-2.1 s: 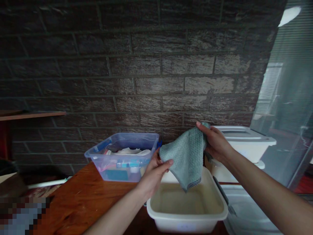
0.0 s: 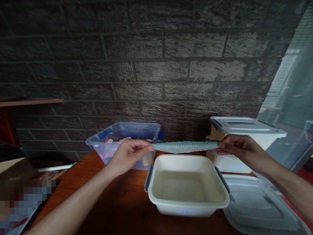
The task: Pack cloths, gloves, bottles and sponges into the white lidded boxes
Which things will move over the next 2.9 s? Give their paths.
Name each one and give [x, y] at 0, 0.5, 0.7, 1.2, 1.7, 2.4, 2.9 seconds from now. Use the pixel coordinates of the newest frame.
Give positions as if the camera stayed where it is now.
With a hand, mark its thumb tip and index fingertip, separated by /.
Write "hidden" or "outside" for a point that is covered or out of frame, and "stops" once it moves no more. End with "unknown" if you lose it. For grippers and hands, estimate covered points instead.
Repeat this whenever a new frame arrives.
green woven cloth: [185, 146] [187, 165] [189, 177] [186, 168] [188, 167] [189, 174] [189, 169]
left hand: [153, 149]/[156, 150] [158, 166]/[156, 159] [158, 175]/[161, 162] [160, 164]/[160, 149] [160, 159]/[159, 146] [161, 158]/[163, 161] [160, 153]/[162, 151]
right hand: [221, 146]/[220, 148] [214, 164]/[216, 157] [215, 166]/[207, 158] [218, 167]/[214, 153] [217, 164]/[211, 153] [215, 160]/[211, 156] [217, 154]/[217, 153]

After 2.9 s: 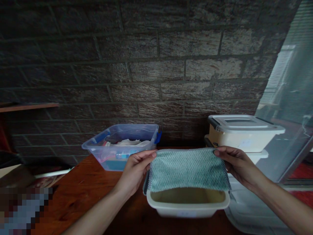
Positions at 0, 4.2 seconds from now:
green woven cloth: [188, 170] [188, 198]
left hand: [157, 155]/[160, 152] [174, 189]/[176, 184]
right hand: [216, 153]/[216, 152] [190, 188]/[184, 181]

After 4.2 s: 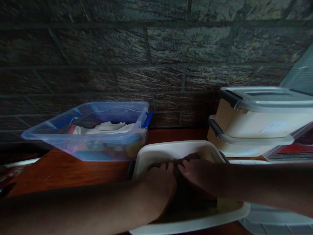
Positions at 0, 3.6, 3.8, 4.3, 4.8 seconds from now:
green woven cloth: [186, 195] [182, 188] [180, 185] stops
left hand: [169, 185]/[171, 175] [158, 209]/[153, 220] [167, 184]/[162, 194] [161, 168]/[160, 178] [160, 165]/[154, 176]
right hand: [188, 179]/[181, 170] [210, 193]/[210, 194] [197, 173]/[203, 174] [195, 159]/[212, 168] [195, 159]/[211, 166]

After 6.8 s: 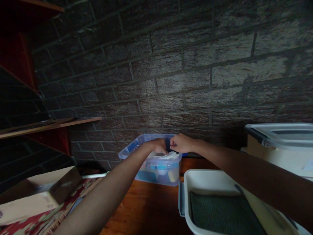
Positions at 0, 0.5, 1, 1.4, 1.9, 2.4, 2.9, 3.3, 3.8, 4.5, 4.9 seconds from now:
white fabric glove: hidden [164, 146] [163, 147] [166, 140] [165, 145] [167, 144] [166, 143] [171, 134] [199, 142] [211, 152] [211, 156]
right hand: [170, 149]/[172, 147] [171, 143]/[172, 141] [167, 146]/[169, 134] [170, 140]/[172, 137] [166, 140]/[169, 138] [169, 133]/[170, 136] [169, 130]/[168, 133] [176, 119]/[175, 123] [212, 128]/[208, 129] [221, 135]/[217, 136] [225, 140]/[219, 138]

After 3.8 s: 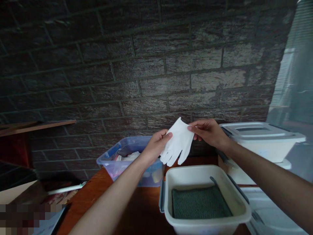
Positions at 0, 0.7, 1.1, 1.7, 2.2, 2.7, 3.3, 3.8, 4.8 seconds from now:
white fabric glove: [178, 142] [189, 151] [189, 154] [200, 156] [200, 154] [195, 156] [199, 158] [207, 174] [179, 148]
white fabric glove: hidden hidden hidden [171, 165] [177, 171] [176, 171] [179, 173] [181, 184] [177, 166]
left hand: [173, 134]/[174, 139] [185, 143]/[187, 145] [186, 142]/[187, 145] [179, 141]/[177, 144] [185, 141]/[185, 150] [188, 142]/[185, 151] [184, 140]/[182, 152] [203, 158]/[201, 164] [170, 134]/[171, 139]
right hand: [189, 129]/[186, 130] [197, 135]/[194, 136] [199, 139]/[195, 138] [204, 134]/[203, 137] [202, 136]/[201, 143] [195, 137]/[193, 143] [204, 138]/[203, 149] [199, 139]/[198, 149] [191, 172]/[190, 182]

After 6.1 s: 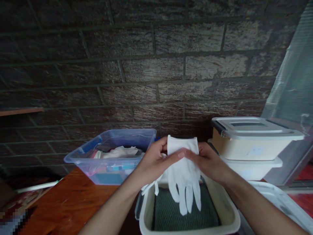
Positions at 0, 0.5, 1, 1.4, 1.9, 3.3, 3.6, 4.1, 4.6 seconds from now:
white fabric glove: [184, 171] [197, 153] [175, 162] [206, 155] [201, 165] [206, 174] [204, 174] [208, 178] [212, 175]
white fabric glove: [153, 185] [149, 185] [153, 177] [168, 164] [174, 166] [178, 168] [176, 169] [177, 170] [179, 175]
left hand: [186, 157]/[185, 152] [185, 169]/[186, 159] [177, 145]/[175, 150] [167, 155]/[171, 133] [176, 159]/[176, 129] [180, 154]/[178, 146] [182, 156]/[179, 154] [181, 152]/[182, 149] [181, 150]/[176, 161]
right hand: [182, 153]/[181, 162] [195, 136]/[194, 146] [186, 161]/[183, 161] [196, 140]/[193, 138] [184, 154]/[183, 155] [190, 157]/[185, 153] [187, 159]/[185, 161] [185, 157]/[184, 155] [189, 152]/[187, 157]

